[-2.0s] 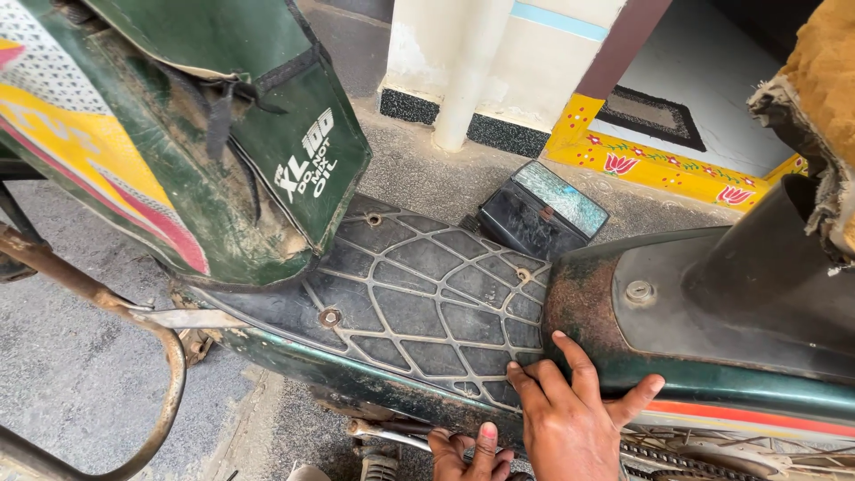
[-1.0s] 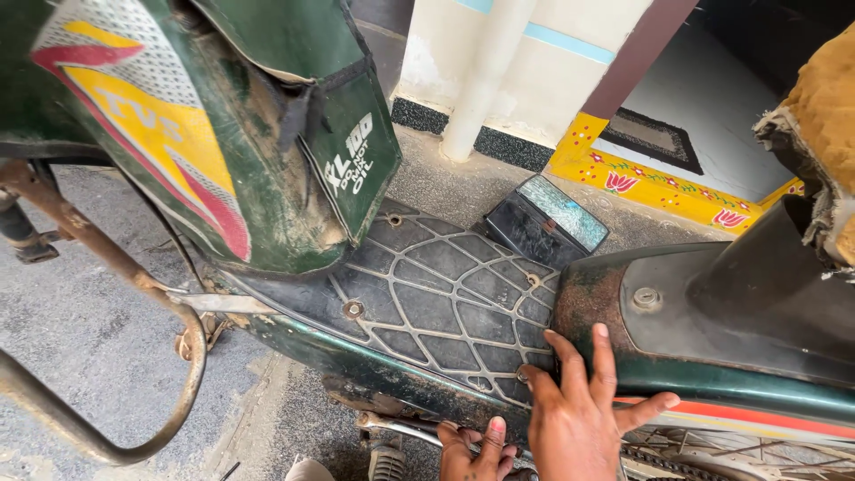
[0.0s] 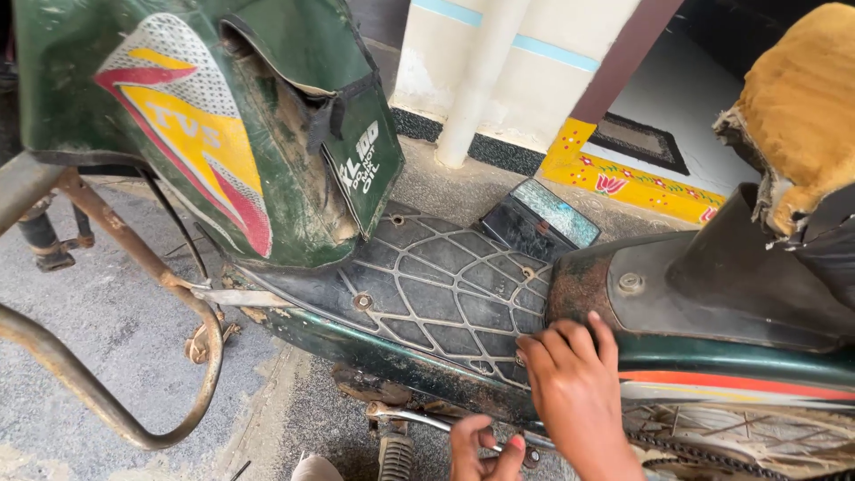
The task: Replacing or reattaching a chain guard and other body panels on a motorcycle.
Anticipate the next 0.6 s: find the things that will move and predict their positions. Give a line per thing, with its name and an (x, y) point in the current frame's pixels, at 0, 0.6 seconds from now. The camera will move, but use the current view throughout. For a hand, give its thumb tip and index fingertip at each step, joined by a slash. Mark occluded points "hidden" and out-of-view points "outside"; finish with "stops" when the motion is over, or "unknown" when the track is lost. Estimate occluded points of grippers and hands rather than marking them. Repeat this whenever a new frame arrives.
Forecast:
left hand: (513, 430)/(479, 419) (493, 377)/(490, 352)

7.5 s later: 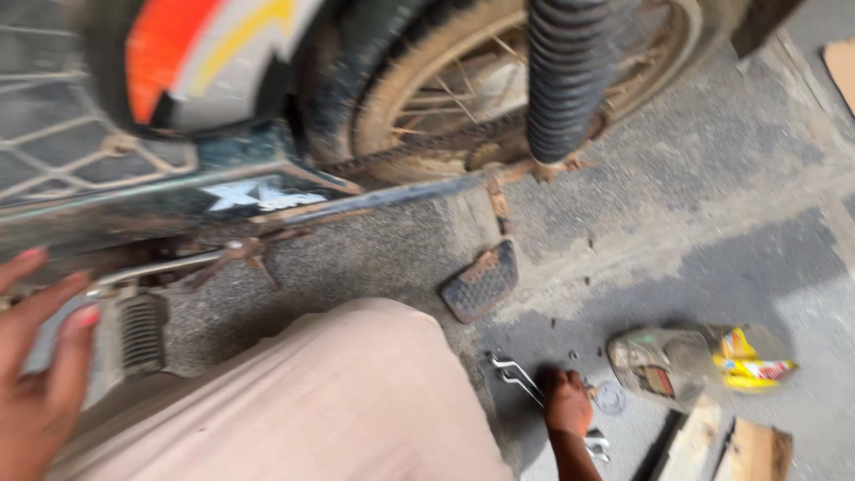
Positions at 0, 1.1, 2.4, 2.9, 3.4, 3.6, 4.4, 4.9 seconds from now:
small rusty washer: hidden (153, 253) (131, 227) (114, 228) hidden hidden hidden hidden
thin metal bolt: hidden (128, 258) (146, 232) (101, 219) hidden hidden hidden hidden
right hand: (556, 382)/(554, 374) (130, 252)/(120, 240) (163, 248)/(151, 225) (140, 229)/(118, 207) (147, 204)/(135, 190) (138, 193)/(135, 183) (137, 187)/(142, 175) (161, 187)/(166, 178)

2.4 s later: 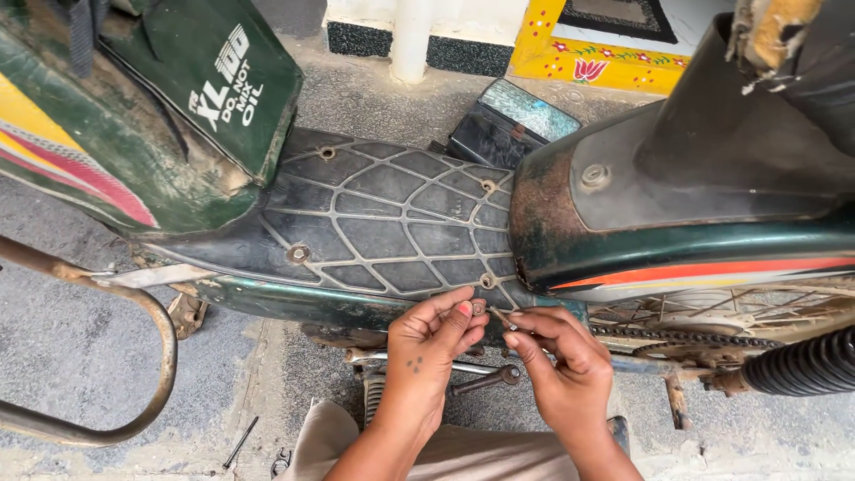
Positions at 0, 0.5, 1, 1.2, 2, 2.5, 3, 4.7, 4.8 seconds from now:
left hand: (463, 305)/(470, 290) (452, 300)/(458, 287) (447, 292)/(458, 303) (454, 302)/(449, 294) (446, 315)/(447, 282) (472, 327)/(457, 300) (511, 350)/(512, 357) unknown
right hand: (510, 335)/(515, 317) (524, 323)/(532, 308) (510, 300)/(511, 289) (505, 290)/(507, 284) (502, 284)/(507, 278) (507, 287)/(506, 281) (510, 285)/(512, 280) unknown

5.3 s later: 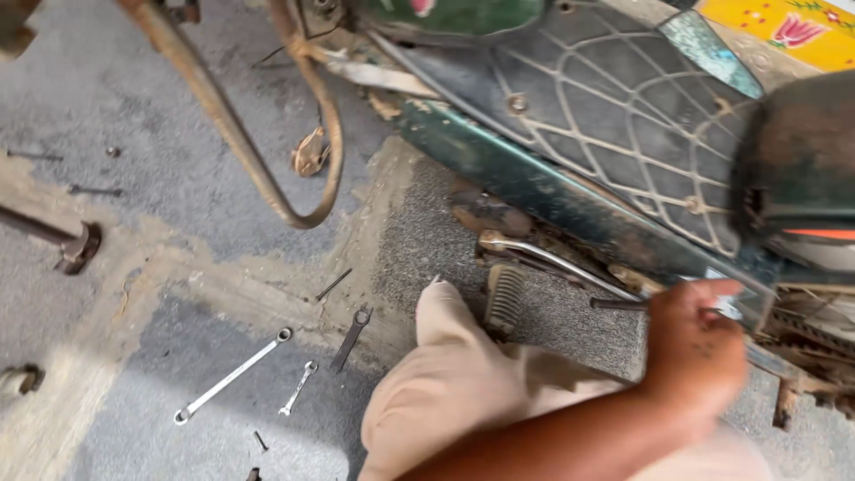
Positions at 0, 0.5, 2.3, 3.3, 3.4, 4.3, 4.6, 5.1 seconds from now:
thin metal bolt: hidden hidden (662, 457) (708, 431) (726, 417) hidden hidden hidden
left hand: (728, 331)/(731, 293) (615, 290)/(637, 260) (569, 240)/(559, 228) (694, 177)/(697, 174) (689, 176)/(693, 174) (691, 187)/(693, 178) (679, 182)/(680, 169) (538, 130)/(533, 126)

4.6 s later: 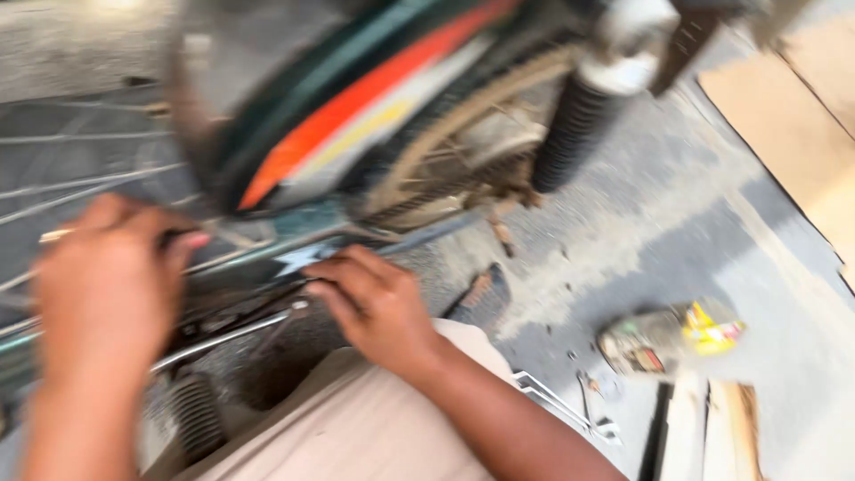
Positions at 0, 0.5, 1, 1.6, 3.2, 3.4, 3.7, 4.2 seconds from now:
left hand: (204, 245)/(192, 235) (140, 244)/(130, 245) (138, 242)/(136, 246) (200, 276)/(181, 254) (189, 311)/(134, 258) (179, 314)/(96, 252) (64, 317)/outside (147, 323)/(21, 277)
right hand: (317, 285)/(317, 268) (363, 262)/(365, 247) (398, 257)/(398, 242) (390, 260)/(389, 244) unknown

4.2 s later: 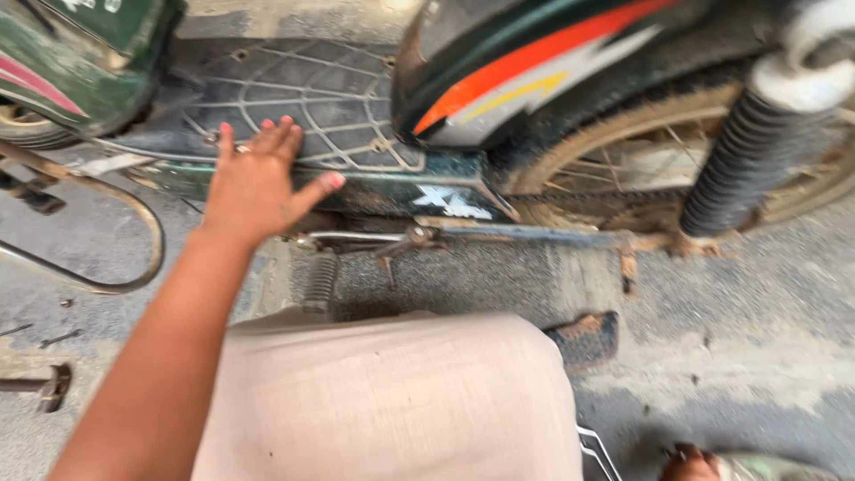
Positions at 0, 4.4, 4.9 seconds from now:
small bunch of screws and washers: hidden (667, 438) (560, 281)
left hand: (337, 184)/(289, 128) (371, 204)/(370, 161) (375, 217)/(384, 157)
right hand: (687, 453)/(682, 450) (664, 448)/(678, 438) (565, 290)/(572, 269)

